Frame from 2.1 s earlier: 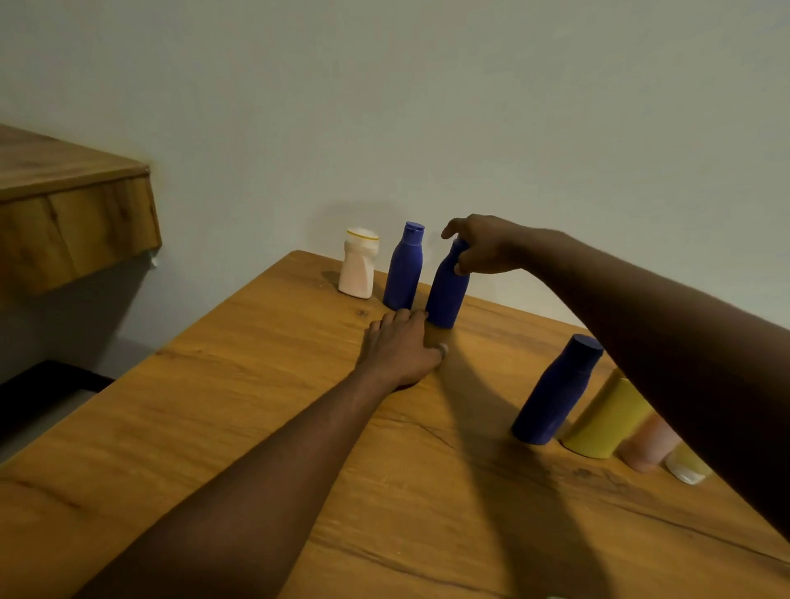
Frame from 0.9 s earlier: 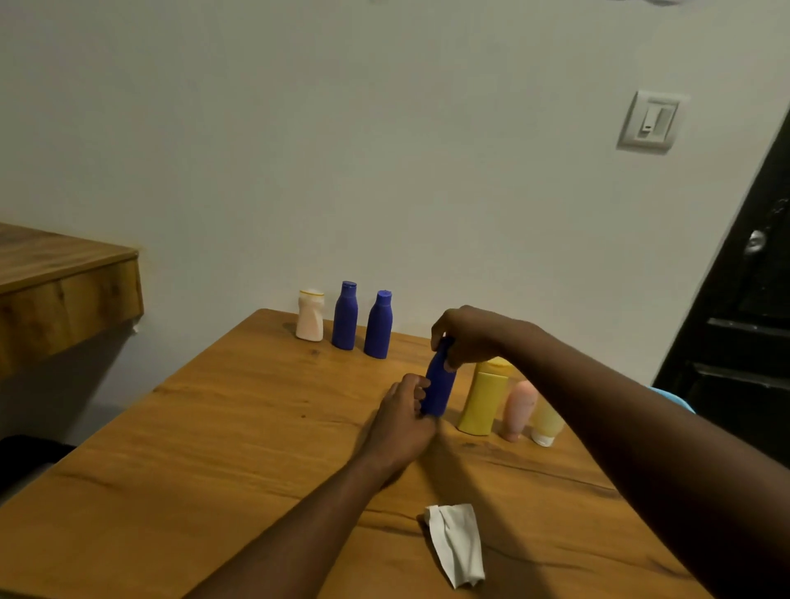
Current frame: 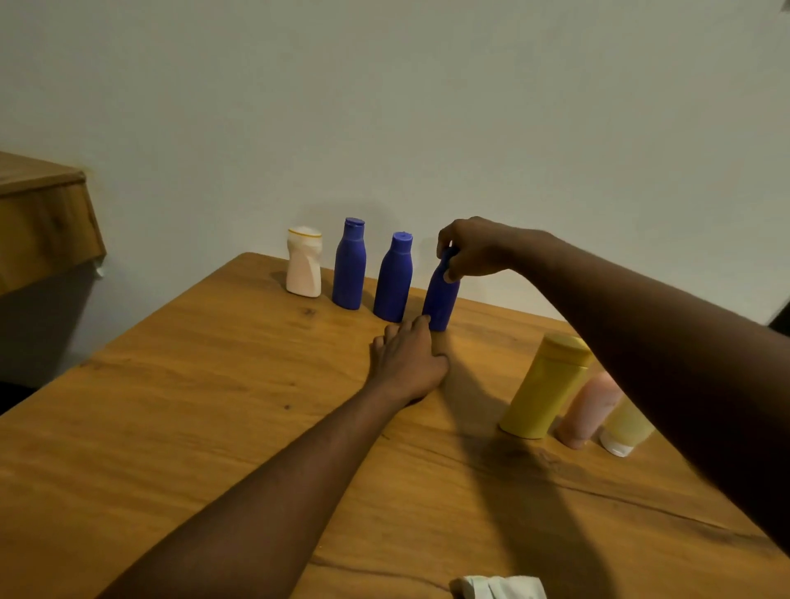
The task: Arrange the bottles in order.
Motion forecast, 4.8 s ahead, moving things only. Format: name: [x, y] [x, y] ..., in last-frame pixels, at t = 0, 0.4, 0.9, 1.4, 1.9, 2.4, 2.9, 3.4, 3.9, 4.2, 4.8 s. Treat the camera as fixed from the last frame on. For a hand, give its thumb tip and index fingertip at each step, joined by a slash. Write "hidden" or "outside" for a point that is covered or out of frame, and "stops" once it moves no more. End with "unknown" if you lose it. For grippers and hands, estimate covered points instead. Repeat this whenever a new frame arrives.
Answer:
yellow bottle: [546, 387] [546, 387] [546, 387] [546, 387] [539, 388] [503, 321] [482, 297] stops
left hand: [445, 355]/[428, 310] [443, 356]/[427, 311] [443, 354]/[427, 311] [436, 366]/[436, 326] [512, 411]/[521, 387] [491, 387]/[496, 349] [487, 367]/[475, 331] [488, 364]/[471, 336] [488, 365]/[471, 330] [485, 364]/[471, 317] [588, 418]/[590, 397]
right hand: [449, 273]/[442, 255] [448, 272]/[442, 253] [444, 274]/[438, 251] [478, 303]/[469, 277] [549, 364]/[528, 340] [510, 304]/[493, 264] [481, 282]/[470, 244] [480, 282]/[464, 244] [470, 279]/[464, 233] [510, 278]/[503, 242] [620, 401]/[582, 367]

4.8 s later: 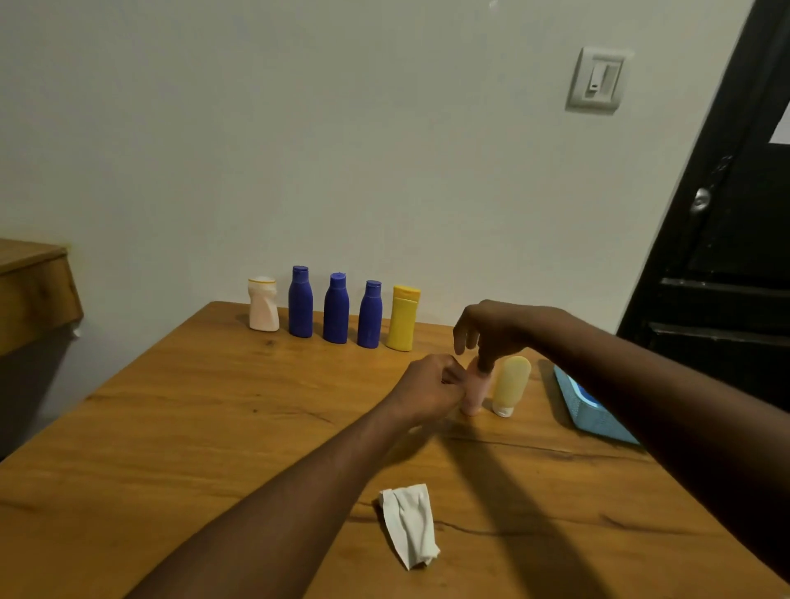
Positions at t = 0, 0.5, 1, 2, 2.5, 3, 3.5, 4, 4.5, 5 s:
pink squeeze bottle: [475, 387] [469, 356] [443, 324] [430, 327] stops
pale yellow squeeze bottle: [511, 385] [511, 385] [511, 385] [511, 385] [511, 385] [506, 384] [474, 333] [452, 329] stops
left hand: [462, 386]/[466, 373] [459, 390]/[460, 376] [441, 374]/[433, 346] [444, 372]/[430, 350] [466, 362]/[465, 338] [485, 407]/[485, 376] [467, 376]/[471, 354] [463, 376]/[456, 360] [462, 375]/[455, 362] [444, 372]/[443, 338]
right hand: [482, 372]/[460, 354] [478, 334]/[469, 329] [448, 305]/[440, 301] [428, 312]/[423, 302] [468, 329]/[455, 319] [512, 369]/[495, 356] [479, 323]/[468, 304] [458, 317]/[445, 290] [458, 320]/[443, 286] [477, 316]/[462, 286]

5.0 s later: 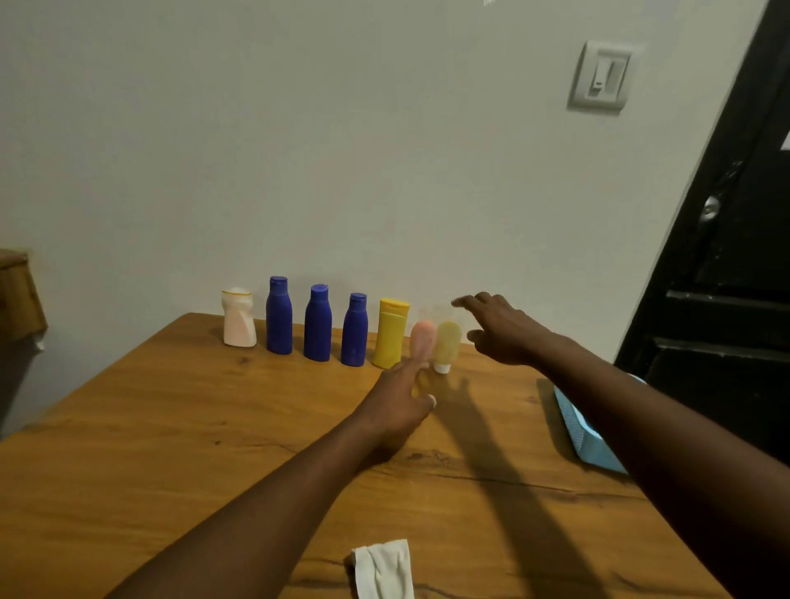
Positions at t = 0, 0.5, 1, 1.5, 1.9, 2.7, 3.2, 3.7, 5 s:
white wipe: [383, 572] [383, 572] [383, 572] [383, 572] [383, 572] [383, 572] [383, 572] [394, 571] outside
left hand: [435, 396]/[434, 357] [450, 395]/[449, 360] [450, 396]/[448, 364] [475, 407]/[464, 371] [477, 407]/[465, 372] [464, 406]/[459, 370] [404, 441]/[406, 431] outside/[372, 543] outside
right hand: [473, 332]/[456, 297] [467, 326]/[459, 308] [459, 323]/[451, 314] [470, 324]/[458, 316] [471, 326]/[460, 320] [467, 335]/[460, 313] [429, 427]/[420, 411] outside/[386, 570] outside

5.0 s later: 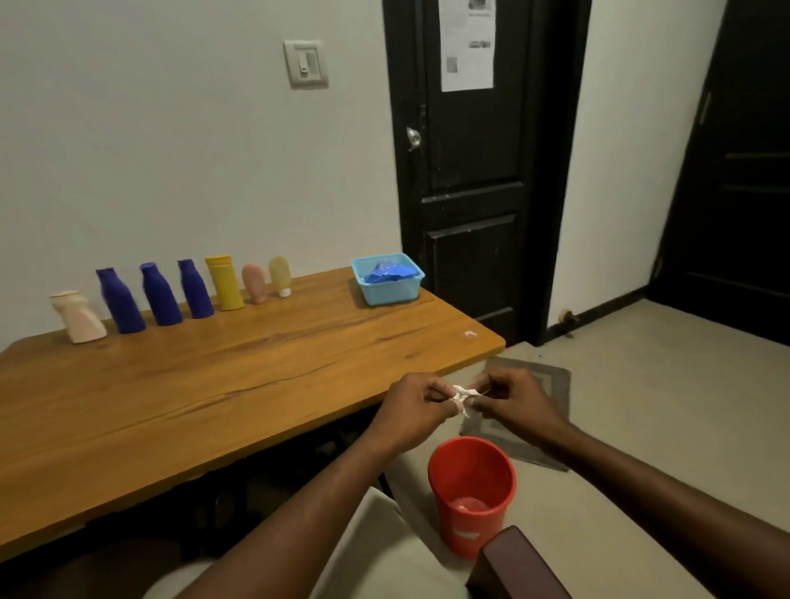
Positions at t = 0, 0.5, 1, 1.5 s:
white wipe: [463, 398] [491, 436] [486, 463] [484, 474]
left hand: [458, 405]/[456, 397] [487, 431]/[486, 424] [485, 448]/[480, 442] [470, 456]/[471, 459]
right hand: [470, 403]/[467, 396] [502, 435]/[497, 426] [501, 464]/[495, 457] [496, 474]/[489, 471]

